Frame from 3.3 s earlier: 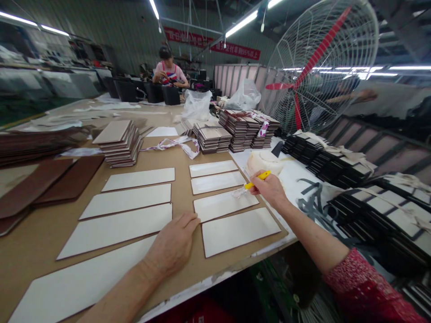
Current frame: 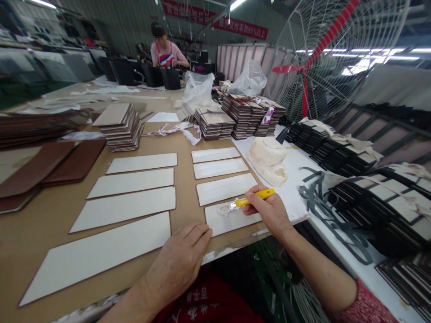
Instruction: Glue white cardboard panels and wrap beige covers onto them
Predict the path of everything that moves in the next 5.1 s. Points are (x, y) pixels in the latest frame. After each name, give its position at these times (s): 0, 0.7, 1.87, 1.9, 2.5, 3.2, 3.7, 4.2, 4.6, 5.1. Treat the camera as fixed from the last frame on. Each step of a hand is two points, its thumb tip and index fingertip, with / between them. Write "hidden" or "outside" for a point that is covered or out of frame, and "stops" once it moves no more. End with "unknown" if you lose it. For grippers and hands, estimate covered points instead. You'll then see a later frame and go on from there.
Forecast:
yellow-handled glue brush: (246, 202) (294, 193) (268, 210) (271, 210) (309, 203) (183, 137) (126, 145) (135, 147) (162, 144) (184, 142)
left hand: (200, 245)/(212, 232) (198, 246)/(213, 235) (200, 247)/(212, 240) (200, 247)/(212, 240) (200, 246)/(213, 240) (94, 180)/(112, 175) (102, 183)/(116, 173) stops
right hand: (246, 192)/(248, 196) (293, 186)/(296, 189) (269, 201)/(271, 205) (272, 201)/(274, 205) (305, 194)/(310, 198) (184, 122)/(182, 131) (125, 137)/(125, 144) (131, 138)/(133, 144) (158, 137)/(161, 141) (180, 134)/(183, 139)

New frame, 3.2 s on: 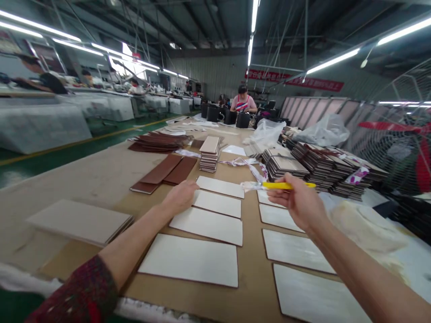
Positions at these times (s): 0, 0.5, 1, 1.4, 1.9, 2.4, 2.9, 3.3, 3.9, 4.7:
yellow-handled glue brush: (277, 186) (215, 171) (217, 173) (236, 176) (255, 181) (220, 173) (218, 177) (237, 181) (255, 178) (208, 184)
left hand: (190, 192)/(199, 191) (189, 194)/(198, 189) (188, 194)/(198, 189) (188, 193)/(197, 189) (188, 194)/(197, 190) (188, 193)/(195, 189) (188, 193)/(194, 190) (188, 194)/(195, 191) (187, 189)/(195, 184) (172, 213)/(186, 205)
right hand: (283, 174)/(277, 180) (217, 166)/(215, 170) (217, 167)/(216, 171) (235, 170)/(236, 174) (254, 174)/(255, 178) (223, 168)/(219, 172) (217, 171)/(217, 175) (236, 176)/(237, 179) (256, 172)/(253, 176) (210, 178)/(206, 183)

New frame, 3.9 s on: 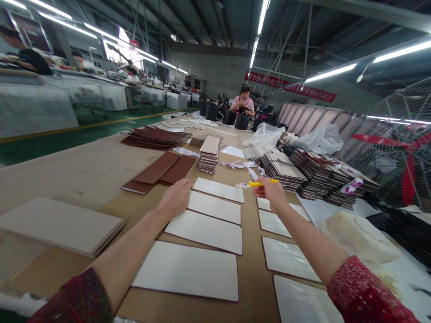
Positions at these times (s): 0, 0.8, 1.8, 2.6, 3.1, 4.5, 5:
yellow-handled glue brush: (257, 184) (209, 188) (243, 198) (210, 193) (211, 197) (214, 206) (202, 208)
left hand: (187, 191)/(194, 186) (170, 216)/(184, 209) (170, 216)/(183, 210) (168, 214)/(181, 210) (169, 213)/(180, 212) (166, 236)/(175, 232) (164, 239)/(173, 239)
right hand: (260, 177)/(255, 182) (212, 182)/(208, 186) (241, 190)/(242, 197) (212, 185)/(208, 190) (212, 189)/(211, 197) (216, 200)/(212, 204) (203, 203)/(200, 207)

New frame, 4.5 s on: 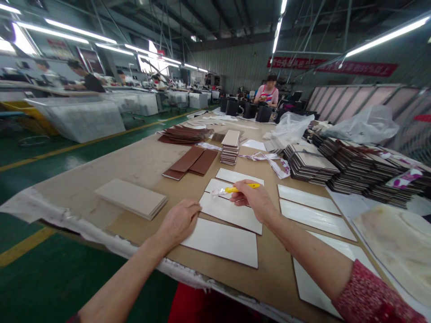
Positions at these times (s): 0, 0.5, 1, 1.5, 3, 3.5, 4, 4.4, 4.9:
yellow-handled glue brush: (235, 189) (225, 191) (237, 197) (270, 208) (258, 214) (286, 219) (242, 211) (212, 218) (225, 225)
left hand: (197, 212)/(203, 210) (195, 214)/(202, 214) (194, 214)/(201, 214) (195, 214)/(201, 214) (188, 214)/(193, 214) (188, 213)/(194, 214) (179, 237)/(185, 235) (178, 238)/(180, 240) (178, 238)/(180, 242)
right hand: (236, 184)/(234, 187) (225, 186)/(223, 190) (237, 193)/(236, 197) (270, 204)/(270, 209) (258, 209)/(257, 214) (286, 214)/(283, 218) (244, 205)/(240, 209) (213, 212)/(210, 217) (225, 220)/(223, 225)

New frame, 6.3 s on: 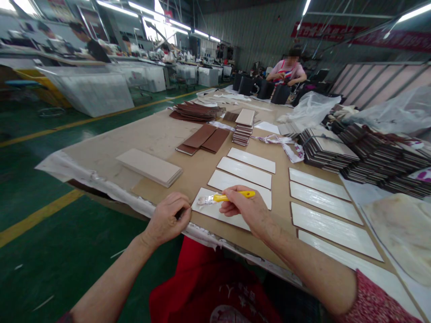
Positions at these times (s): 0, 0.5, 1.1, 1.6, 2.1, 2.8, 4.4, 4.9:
yellow-handled glue brush: (226, 197) (234, 204) (241, 209) (282, 220) (314, 228) (250, 216) (278, 219) (293, 213)
left hand: (188, 209)/(190, 212) (191, 210)/(195, 211) (194, 218)/(205, 216) (200, 218)/(205, 215) stops
right hand: (226, 192)/(222, 196) (235, 199)/(231, 204) (241, 204)/(239, 210) (283, 215)/(278, 220) (314, 220)/(307, 226) (250, 212)/(246, 219) (277, 217)/(271, 223) (300, 209)/(290, 211)

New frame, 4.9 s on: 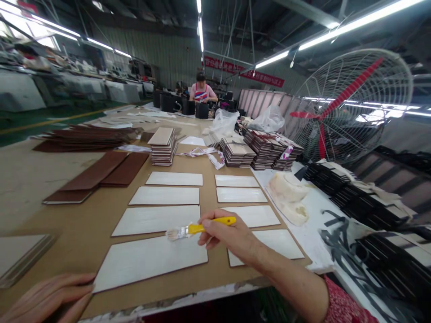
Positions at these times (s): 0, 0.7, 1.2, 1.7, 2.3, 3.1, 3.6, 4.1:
yellow-handled glue brush: (200, 228) (235, 169) (232, 170) (234, 169) (237, 172) (252, 172) (262, 168) (258, 169)
right hand: (203, 221)/(200, 226) (234, 163)/(232, 168) (230, 165)/(229, 167) (232, 165)/(232, 167) (234, 165)/(236, 171) (248, 168)/(251, 173) (258, 165)/(263, 169) (255, 166)/(259, 168)

